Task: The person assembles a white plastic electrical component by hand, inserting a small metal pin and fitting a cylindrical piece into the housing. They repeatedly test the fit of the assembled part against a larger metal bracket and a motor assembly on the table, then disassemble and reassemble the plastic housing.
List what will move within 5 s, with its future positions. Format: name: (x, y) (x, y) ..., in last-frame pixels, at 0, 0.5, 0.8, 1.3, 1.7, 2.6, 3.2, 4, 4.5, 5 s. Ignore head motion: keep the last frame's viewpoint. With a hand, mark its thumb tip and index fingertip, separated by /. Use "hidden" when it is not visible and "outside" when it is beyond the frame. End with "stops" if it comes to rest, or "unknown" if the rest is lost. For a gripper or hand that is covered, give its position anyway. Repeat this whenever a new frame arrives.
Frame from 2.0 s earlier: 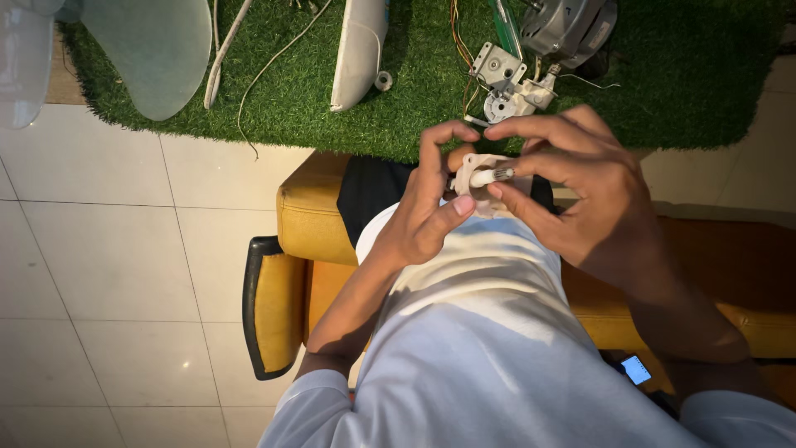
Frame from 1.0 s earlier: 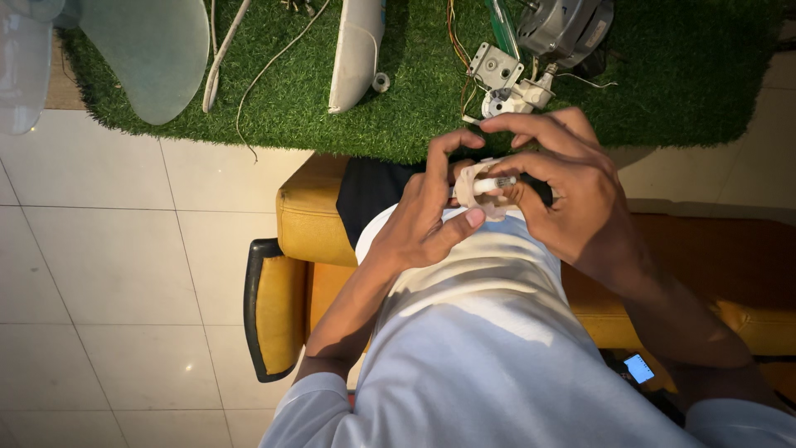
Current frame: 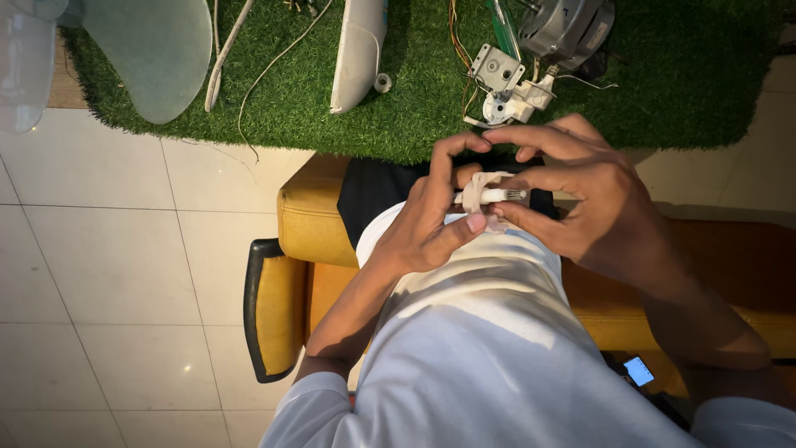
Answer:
white plastic gearbox housing with shaft: (488, 199) (483, 193) (481, 194) (479, 190) (454, 197) (480, 241) (483, 238) (482, 231) (486, 223) (490, 238)
small metal spring: hidden hidden hidden hidden (524, 206) (519, 210) (505, 233) hidden hidden hidden
left hand: (481, 219)/(478, 142) (474, 211)/(473, 138) (475, 213)/(474, 138) (449, 185)/(476, 152) (414, 154)/(477, 167) (447, 218)/(486, 196) (446, 237)/(495, 201) (442, 206)/(501, 190) (449, 207)/(497, 181) (467, 221)/(514, 193)
right hand: (499, 215)/(501, 191) (494, 210)/(495, 188) (492, 212)/(492, 190) (497, 206)/(498, 182) (525, 206)/(529, 190) (531, 212)/(539, 198) (511, 242)/(518, 223) (496, 239)/(487, 232) (498, 231)/(493, 217) (502, 238)/(490, 211)

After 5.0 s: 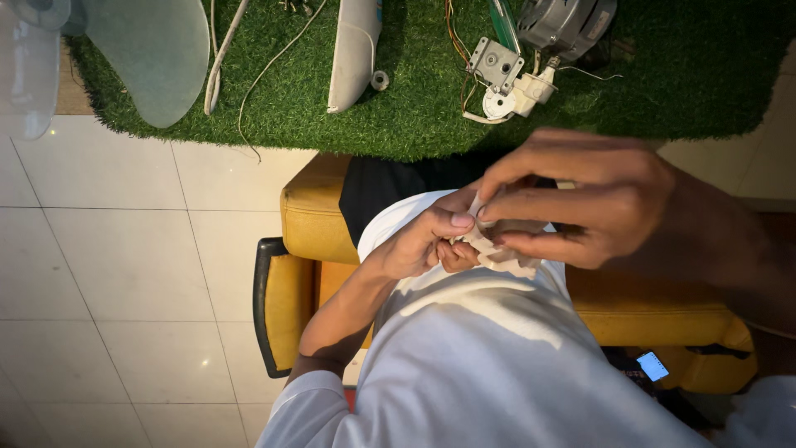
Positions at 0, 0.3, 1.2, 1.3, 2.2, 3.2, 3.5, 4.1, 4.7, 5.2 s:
white plastic gearbox housing with shaft: (490, 239) (493, 238) (480, 236) (480, 236) (481, 237) (494, 239) (497, 247) (521, 244) (524, 245) (534, 252)
small metal spring: hidden hidden hidden hidden hidden hidden (495, 257) (586, 173) (597, 223) (601, 232)
left hand: (465, 223)/(515, 193) (468, 222)/(514, 188) (462, 237)/(489, 215) (462, 239)/(494, 212) (468, 240)/(493, 202) (472, 226)/(505, 222) (478, 231)/(514, 232) (502, 238)/(518, 177) (493, 258)/(498, 179) (520, 285)/(502, 182)
right hand: (499, 240)/(485, 214) (503, 235)/(492, 210) (508, 247)/(490, 214) (508, 243)/(490, 214) (512, 246)/(489, 221) (511, 270)/(500, 252) (523, 290)/(506, 272) (599, 178)/(584, 174) (614, 233)/(610, 210) (621, 249)/(620, 220)

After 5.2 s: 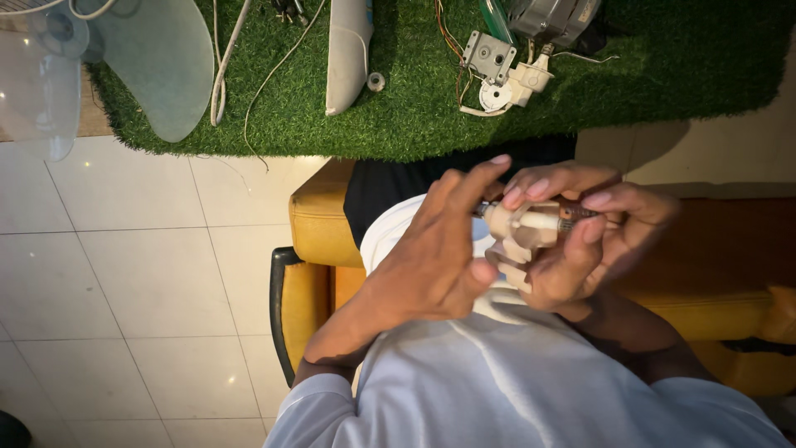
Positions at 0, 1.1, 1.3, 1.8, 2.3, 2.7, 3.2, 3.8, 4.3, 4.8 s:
white plastic gearbox housing with shaft: (515, 236) (513, 183) (508, 184) (515, 185) (518, 194) (522, 204) (530, 205) (538, 210) (539, 222) (488, 179)
small metal spring: (580, 212) (561, 195) (564, 194) (522, 200) (522, 201) (524, 210) hidden hidden hidden hidden
left hand: (496, 268)/(479, 170) (466, 195)/(453, 160) (466, 194)/(451, 163) (471, 200)/(451, 178) (479, 203)/(459, 182) (481, 207)/(462, 189) (491, 210)/(473, 191) (501, 214)/(485, 195) (509, 214)/(493, 198) (464, 169)/(449, 145)
right hand: (599, 226)/(598, 199) (564, 207)/(586, 185) (574, 204)/(591, 185) (524, 204)/(533, 202) (527, 214)/(532, 207) (527, 232)/(534, 218) (530, 217)/(536, 214) (553, 227)/(561, 205) (541, 217)/(563, 188) (503, 175)/(521, 140)

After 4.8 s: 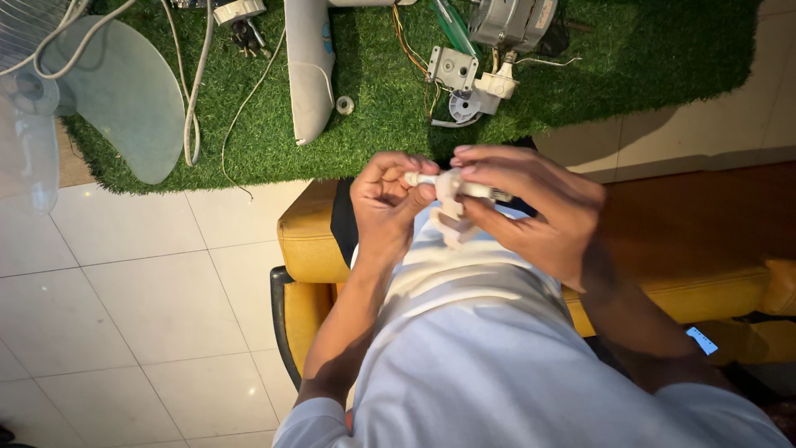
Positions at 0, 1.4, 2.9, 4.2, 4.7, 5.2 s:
white plastic gearbox housing with shaft: (451, 202) (387, 72) (366, 72) (387, 108) (404, 137) (435, 191)
left hand: (432, 190)/(415, 168) (344, 60)/(352, 62) (304, 40)/(340, 27) (359, 78)/(394, 73) (386, 106)/(418, 76) (414, 118)/(463, 78)
right hand: (462, 199)/(471, 168) (413, 88)/(411, 64) (391, 84)/(376, 63) (443, 75)/(452, 72) (455, 130)/(464, 125) (492, 181)/(510, 175)

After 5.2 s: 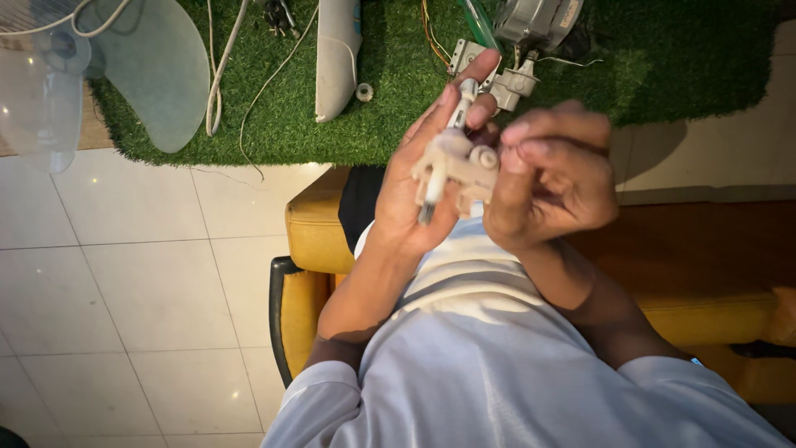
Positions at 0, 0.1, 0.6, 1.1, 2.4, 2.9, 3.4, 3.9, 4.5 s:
white plastic gearbox housing with shaft: (455, 167) (458, 176) (444, 180) (467, 145) (457, 174) (404, 63) (432, 13) (434, 27) (424, 24)
left hand: (444, 91)/(492, 60) (451, 97)/(501, 64) (430, 114)/(464, 69) (443, 108)/(462, 61) (419, 150)/(410, 96) (408, 62)/(410, 37) (387, 12)/(384, 1) (378, 19)/(385, 4) (402, 28)/(416, 10)
right hand: (517, 147)/(534, 141) (516, 166)/(541, 157) (499, 150)/(513, 143) (519, 98)/(525, 91) (515, 138)/(524, 133) (520, 73)/(524, 61) (499, 50)/(482, 36) (445, 31)/(440, 38) (442, 44)/(444, 56)

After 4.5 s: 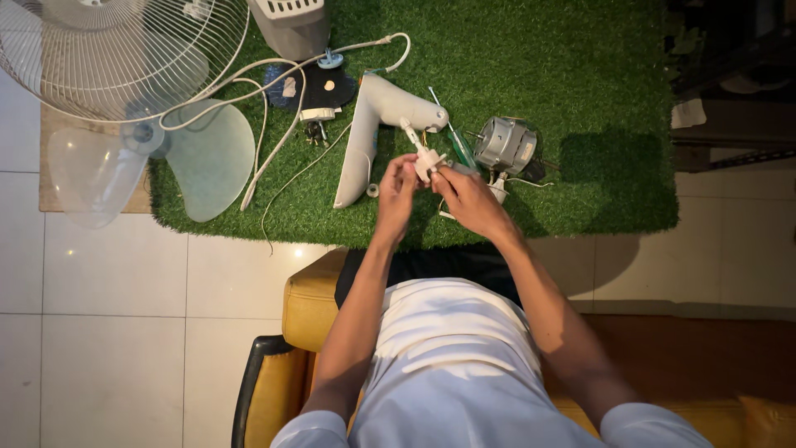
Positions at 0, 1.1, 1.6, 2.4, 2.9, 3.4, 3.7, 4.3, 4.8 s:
white plastic gearbox housing with shaft: (427, 162) (422, 164) (403, 191) (425, 150) (401, 140) (417, 151) (442, 157) (495, 179) (497, 200)
left hand: (411, 162)/(420, 155) (392, 153)/(427, 151) (374, 147)/(427, 130) (392, 138)/(437, 126) (363, 131)/(402, 121) (377, 141)/(418, 126) (406, 162)/(423, 122) (451, 191)/(458, 180) (444, 233)/(467, 197)
right hand: (439, 174)/(439, 183) (432, 177)/(422, 194) (420, 203)/(416, 190) (436, 178)/(433, 189) (433, 180)/(427, 170) (429, 175)/(439, 153) (447, 179)/(453, 166) (501, 173)/(515, 156) (527, 155)/(501, 180)

